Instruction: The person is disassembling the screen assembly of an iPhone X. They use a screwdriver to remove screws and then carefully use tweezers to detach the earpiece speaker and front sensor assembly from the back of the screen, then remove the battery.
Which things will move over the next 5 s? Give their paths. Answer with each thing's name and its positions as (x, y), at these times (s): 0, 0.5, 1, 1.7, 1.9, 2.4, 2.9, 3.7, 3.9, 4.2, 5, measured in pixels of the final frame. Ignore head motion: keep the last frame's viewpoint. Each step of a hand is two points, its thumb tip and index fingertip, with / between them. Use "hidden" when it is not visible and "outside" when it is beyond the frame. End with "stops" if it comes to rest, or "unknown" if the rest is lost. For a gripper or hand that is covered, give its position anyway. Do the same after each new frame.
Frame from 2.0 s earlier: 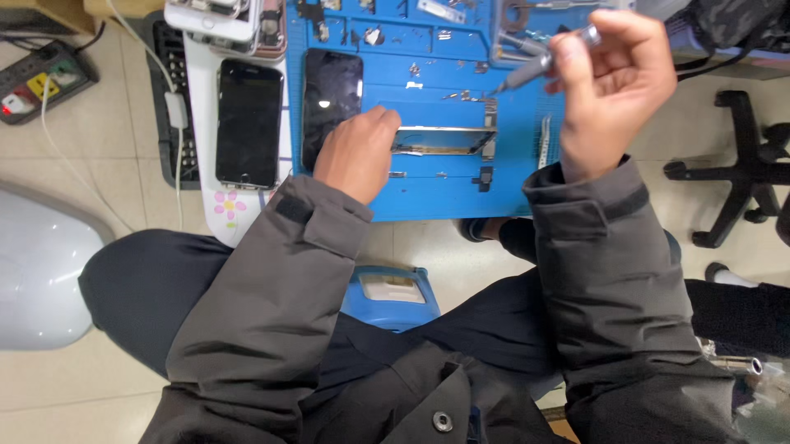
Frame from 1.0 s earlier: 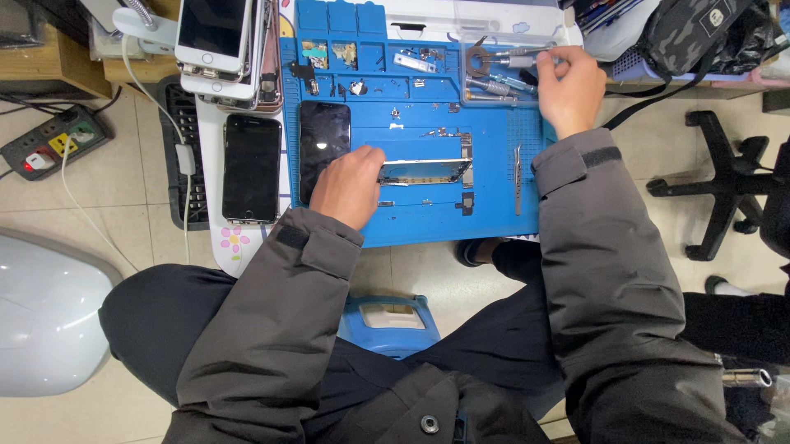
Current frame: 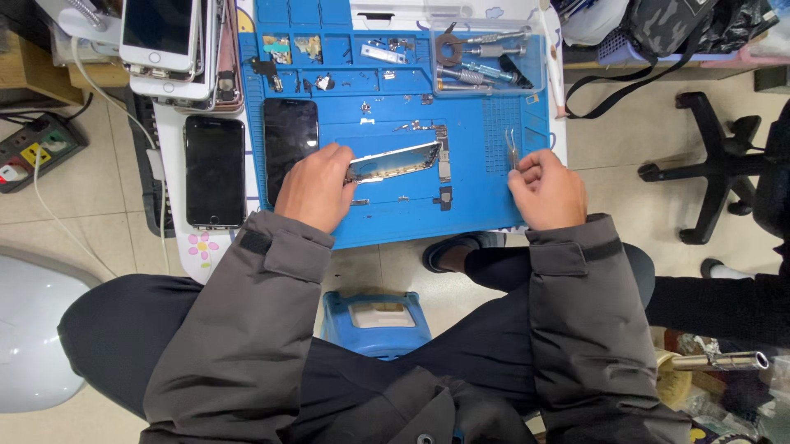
curved metal tweezers: (513, 154) (525, 150) (390, 182) (386, 183) (387, 184) (394, 183) (390, 184) (394, 185) (398, 186) (390, 187) (389, 191)
right hand: (512, 178)/(523, 174) (517, 149)/(516, 148) (379, 184)/(375, 180) (377, 181)/(370, 181) (378, 181)/(369, 181) (383, 182)/(373, 181) (379, 187)/(375, 183) (386, 190)/(378, 181) (389, 190)/(381, 182) (380, 188)/(374, 185) (379, 187)/(368, 187)

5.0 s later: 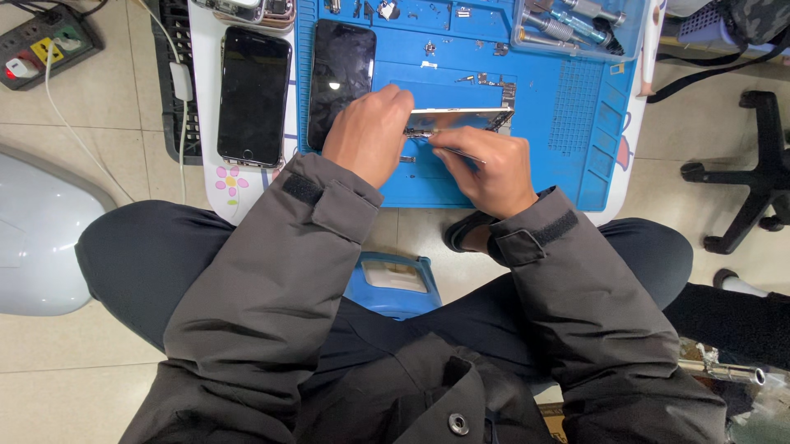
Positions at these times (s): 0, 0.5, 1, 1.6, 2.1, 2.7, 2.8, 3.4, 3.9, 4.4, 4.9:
curved metal tweezers: (454, 150) (502, 151) (625, 87) (622, 84) (485, 150) (452, 144) (453, 144) (450, 142) (448, 143) (451, 146) (685, 95)
right hand: (439, 144)/(428, 142) (485, 149)/(478, 146) (613, 78)/(605, 72) (609, 76)/(603, 71) (463, 142)/(452, 139) (431, 142)/(427, 140) (433, 142)/(429, 140) (428, 139)/(425, 136) (426, 141)/(422, 137) (428, 144)/(423, 139) (666, 83)/(663, 71)

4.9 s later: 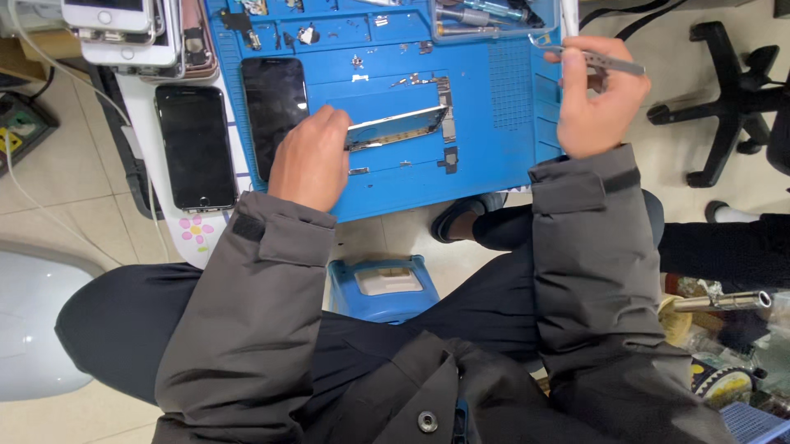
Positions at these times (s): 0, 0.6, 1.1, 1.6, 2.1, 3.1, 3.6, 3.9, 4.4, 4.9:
gold iPhone rear housing: (390, 130) (390, 128) (394, 130) (394, 130) (394, 131) (390, 129) (391, 129) (391, 129) (390, 127) (411, 124)
curved metal tweezers: (592, 59) (546, 52) (461, 140) (402, 152) (397, 153) (347, 39) (365, 57) (359, 54) (415, 82) (467, 109)
small metal bracket: hidden hidden hidden hidden hidden (314, 74) (323, 80) (325, 74) (329, 64) (329, 64)
left hand: (335, 145)/(343, 137) (343, 153)/(343, 135) (337, 149)/(344, 131) (335, 145)/(344, 131) (333, 142)/(343, 133) (332, 143)/(345, 140) (330, 143)/(343, 142) (332, 143)/(345, 138) (328, 138)/(339, 146) (363, 128)/(362, 111)
right hand: (571, 53)/(568, 41) (531, 47)/(525, 43) (432, 140)/(429, 137) (386, 147)/(376, 153) (382, 148)/(371, 154) (338, 53)/(329, 42) (351, 70)/(346, 64) (349, 65)/(341, 55) (406, 77)/(391, 64) (446, 106)/(444, 109)

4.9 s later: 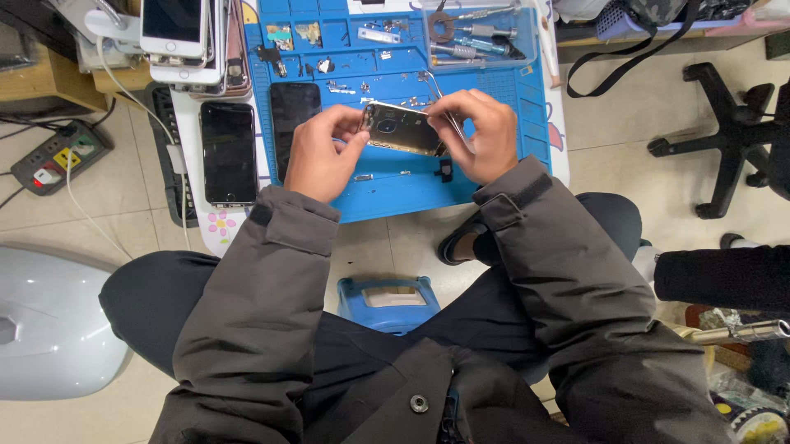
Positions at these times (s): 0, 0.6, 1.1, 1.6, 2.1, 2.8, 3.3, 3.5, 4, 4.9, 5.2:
gold iPhone rear housing: (405, 130) (395, 136) (401, 150) (385, 119) (379, 133) (385, 129) (380, 134) (382, 122) (454, 91) (488, 87) (485, 88)
curved metal tweezers: (449, 115) (452, 148) (446, 152) (426, 157) (437, 144) (434, 159) (433, 161) (442, 169) (510, 129) (535, 121) (532, 122)
left hand: (365, 134)/(365, 120) (371, 121)/(354, 103) (388, 118)/(387, 102) (338, 95)/(392, 68) (328, 108)/(358, 84) (340, 107)/(368, 102) (336, 105)/(374, 97) (337, 107)/(382, 90) (326, 70)/(348, 104) (357, 66)/(350, 71) (338, 57)/(339, 62)
right hand: (433, 113)/(430, 114) (446, 144)/(435, 143) (423, 149)/(427, 125) (393, 163)/(399, 137) (406, 153)/(406, 123) (419, 154)/(398, 153) (409, 164)/(395, 153) (418, 161)/(396, 156) (474, 114)/(485, 91) (502, 109)/(520, 82) (500, 108)/(519, 80)

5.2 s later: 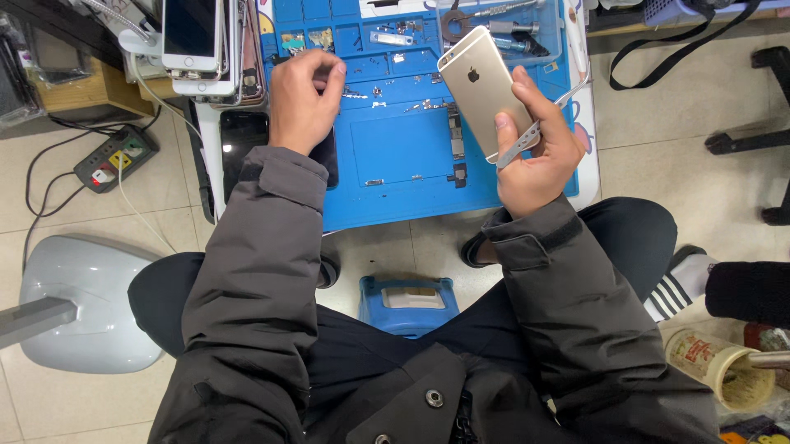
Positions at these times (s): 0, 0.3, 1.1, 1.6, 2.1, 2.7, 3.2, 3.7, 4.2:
gold iPhone rear housing: (485, 94) (475, 100) (403, 133) (370, 132) (361, 120) (398, 132) (398, 138) stops
curved metal tweezers: (536, 130) (522, 131) (455, 102) (437, 134) (439, 126) (543, 135) (538, 128) stops
blue precision screwdriver: (506, 44) (506, 44) (506, 44) (506, 44) (506, 44) (506, 44) (506, 44) (506, 44) outside
left hand: (341, 64)/(343, 69) (331, 97)/(329, 88) (370, 150)/(381, 143) (330, 129)/(343, 100) (344, 123)/(306, 79) (392, 130)/(401, 123) (398, 140)/(395, 136) (406, 141)/(403, 138) (396, 138)/(390, 143)
right hand: (502, 114)/(521, 85) (486, 120)/(503, 90) (421, 147)/(429, 104) (404, 155)/(411, 132) (395, 180)/(414, 109) (538, 146)/(540, 135) (530, 80)/(529, 73) (518, 36)/(519, 23) outside

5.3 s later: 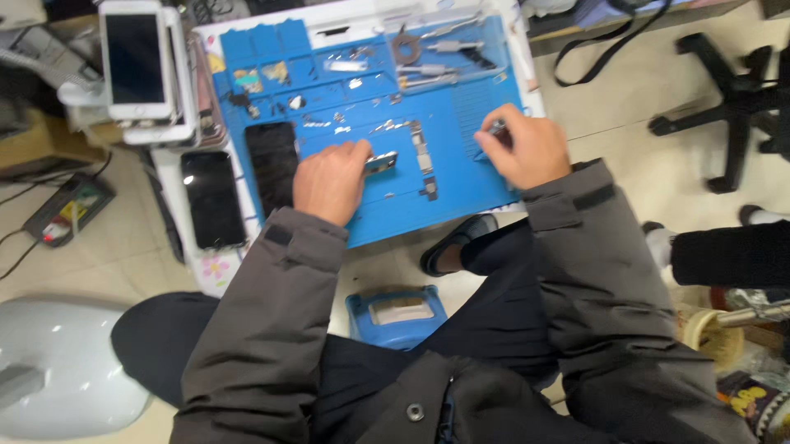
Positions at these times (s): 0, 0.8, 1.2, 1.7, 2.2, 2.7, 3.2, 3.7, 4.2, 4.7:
blue precision screwdriver: (495, 131) (408, 155) (394, 154) (386, 163) (413, 148) (374, 164) (375, 164) (371, 162) (368, 160) (373, 163)
left hand: (359, 167)/(361, 163) (350, 164)/(360, 156) (349, 176)/(353, 165) (345, 176)/(352, 153) (348, 176)/(354, 152) (347, 169)/(357, 150) (343, 166)/(362, 143) (349, 170)/(365, 145) (349, 168)/(359, 154) (343, 169)/(354, 149)
right hand: (480, 135)/(487, 130) (392, 154)/(398, 156) (380, 158)/(388, 159) (376, 169)/(385, 167) (401, 141)/(402, 150) (368, 167)/(374, 165) (376, 171)/(364, 157) (381, 162)/(387, 160) (374, 165)/(382, 162) (369, 163)/(369, 156)

